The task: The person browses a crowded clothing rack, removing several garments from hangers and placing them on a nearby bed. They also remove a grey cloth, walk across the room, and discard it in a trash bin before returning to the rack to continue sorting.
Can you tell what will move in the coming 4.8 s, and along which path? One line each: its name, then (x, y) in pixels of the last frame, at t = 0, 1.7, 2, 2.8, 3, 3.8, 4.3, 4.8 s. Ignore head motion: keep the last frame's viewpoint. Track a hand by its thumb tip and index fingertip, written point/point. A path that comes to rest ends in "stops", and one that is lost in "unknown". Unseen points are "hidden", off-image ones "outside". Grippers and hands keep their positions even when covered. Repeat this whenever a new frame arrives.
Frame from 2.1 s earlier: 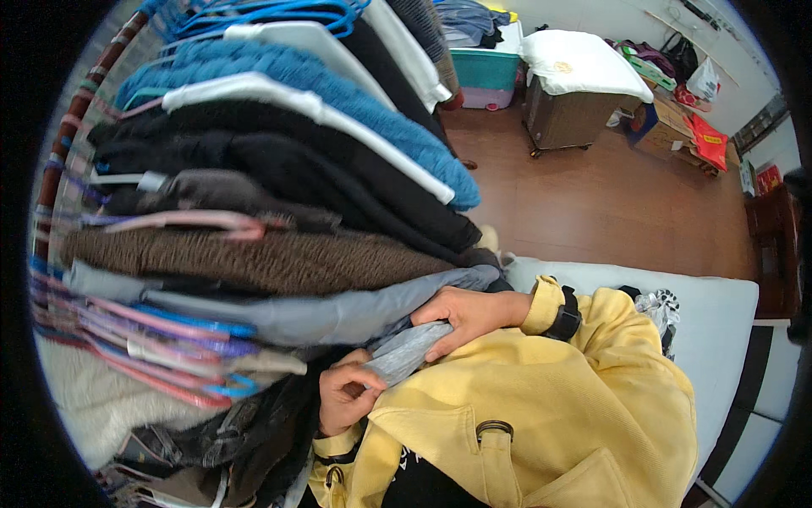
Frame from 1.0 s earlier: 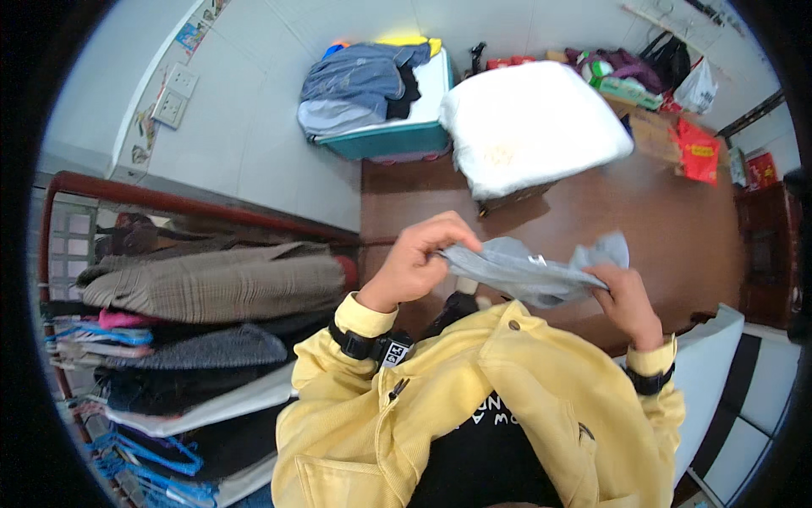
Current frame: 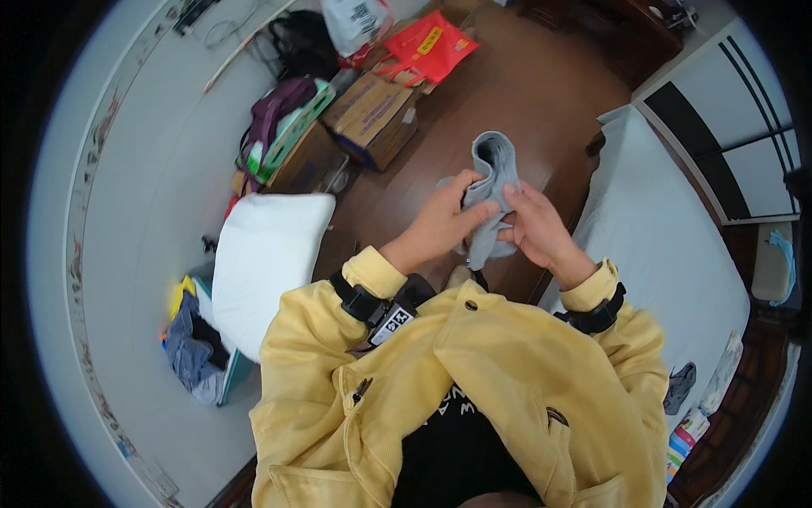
light grey cloth: (490, 190) outside outside outside outside outside outside outside
left hand: (494, 207)/(487, 183) outside outside outside outside outside outside outside
right hand: (508, 184)/(488, 183) outside outside outside outside outside outside outside

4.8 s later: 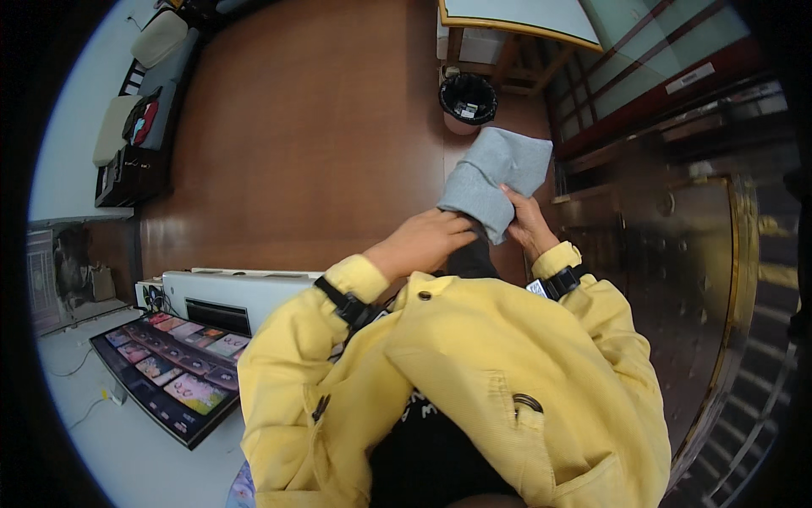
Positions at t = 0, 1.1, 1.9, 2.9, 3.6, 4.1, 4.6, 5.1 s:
light grey cloth: (495, 178) (475, 124) (477, 122) (467, 111) (467, 111) hidden hidden hidden
left hand: (446, 247)/(469, 232) (398, 285)/(401, 291) (406, 300)/(408, 307) (429, 315)/(431, 320) (442, 312)/(442, 310) (409, 416)/(401, 400) (431, 456)/(423, 452) (464, 495)/(457, 493)
right hand: (502, 184)/(496, 179) (480, 123)/(482, 130) (481, 119)/(489, 125) (490, 117)/(495, 114) (469, 163)/(466, 164) (453, 426)/(443, 434) (471, 462)/(465, 464) outside

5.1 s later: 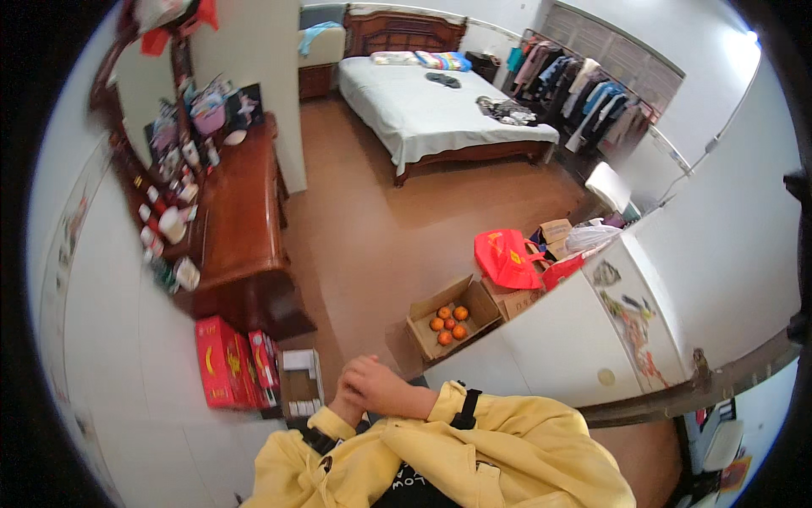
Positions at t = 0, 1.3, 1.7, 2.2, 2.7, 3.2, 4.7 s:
left hand: (363, 363)/(375, 363) (438, 138)/(444, 141) (489, 131)/(493, 134) (515, 117)/(517, 118) (553, 117)/(557, 119) (561, 113)/(563, 115) (575, 98)/(577, 99)
right hand: (347, 396)/(348, 387) (424, 127)/(426, 125) (478, 117)/(480, 115) (510, 108)/(510, 107) (546, 108)/(548, 107) (559, 105)/(560, 104) (583, 101)/(583, 100)

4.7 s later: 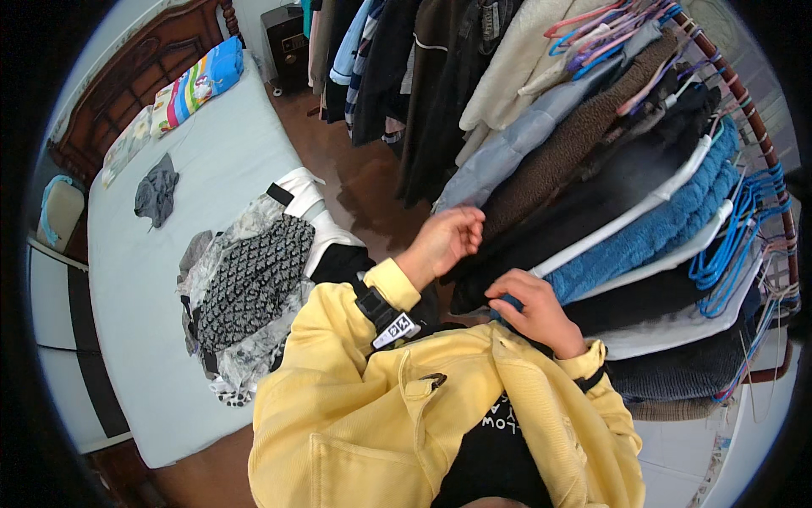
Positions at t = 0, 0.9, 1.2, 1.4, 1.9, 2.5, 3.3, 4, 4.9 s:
pink shirt on a hanger: hidden hidden hidden hidden outside outside outside outside (457, 19)
dark grey jeans: (463, 76) (454, 49) (452, 37) (466, 37) (551, 52) (533, 116) outside stops
left hand: (470, 212)/(478, 215) (424, 26)/(428, 27) (422, 34)/(425, 36) (432, 50)/(432, 55) (458, 103)/(488, 83) (421, 47)/(447, 38) (377, 11)/(409, 6) outside outside
right hand: (492, 305)/(493, 295) (509, 136)/(548, 119) (515, 144)/(550, 130) (511, 144)/(534, 124) (485, 86)/(534, 74) (552, 131)/(568, 139) outside outside (468, 10)/outside

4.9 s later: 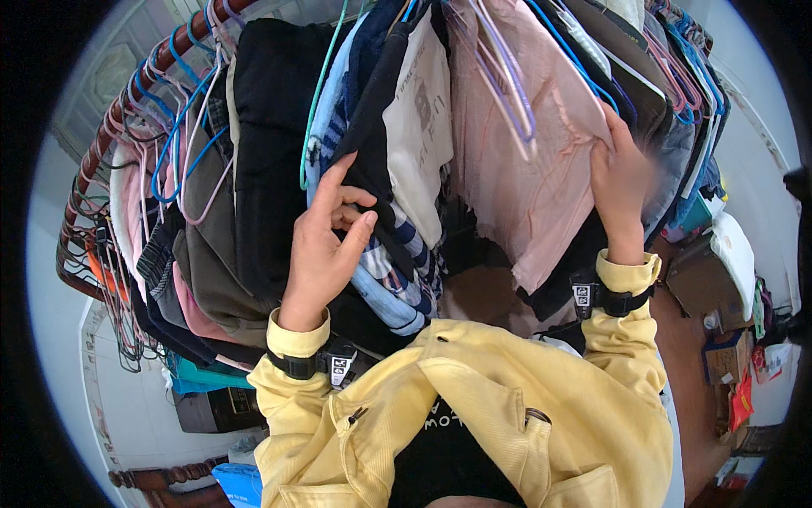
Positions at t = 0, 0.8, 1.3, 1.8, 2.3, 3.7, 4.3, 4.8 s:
pink shirt on a hanger: (527, 152) (546, 175) (550, 194) (589, 176) (595, 182) (505, 358) (580, 420) (561, 361)
left hand: (370, 218)/(352, 154) (391, 242)/(389, 168) (401, 238)/(394, 164) (397, 242)/(394, 170) (398, 247)/(398, 176) (402, 296)/(425, 255) (382, 381)/(410, 371) (317, 326)/(315, 315)
right hand: (603, 140)/(597, 98) (657, 132)/(646, 120) (664, 108)/(666, 102) (700, 77)/(701, 75) (638, 56)/(640, 43) (500, 426)/(510, 414) (654, 494)/(664, 500) (388, 247)/(377, 184)

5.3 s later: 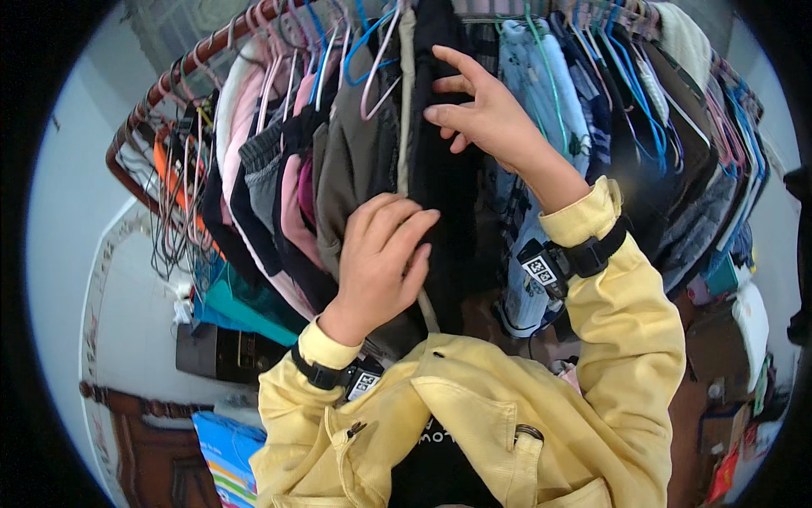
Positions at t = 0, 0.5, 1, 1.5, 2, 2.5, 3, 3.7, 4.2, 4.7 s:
khaki jacket on a hanger: (406, 140) (406, 140) (420, 181) (444, 150) (485, 93) (487, 163) (525, 138) (630, 360) (654, 412) (645, 411)
black garment on a hanger: (450, 171) (522, 161) (559, 177) (555, 160) stops
blue and pink empty hangers: (374, 63) (374, 63) (374, 63) (374, 63) (456, 38) (438, 21) (417, 17) (498, 77) stops
left hand: (415, 247)/(431, 215) (423, 217)/(424, 177) (341, 147)/(343, 121) (378, 149)/(382, 123) (518, 157)/(539, 123) (459, 65)/(472, 38) (429, 73)/(442, 50) (467, 225)/(491, 190) (531, 249)/(557, 239) (463, 250)/(480, 240)
right hand: (426, 114)/(437, 50) (557, 89)/(532, 49) (600, 93)/(579, 66) (574, 102)/(544, 67) (501, 69)/(493, 24) (476, 68)/(467, 22) (545, 46)/(526, 19) (721, 437)/(747, 407) (687, 415)/(707, 389) (694, 481)/(710, 474)

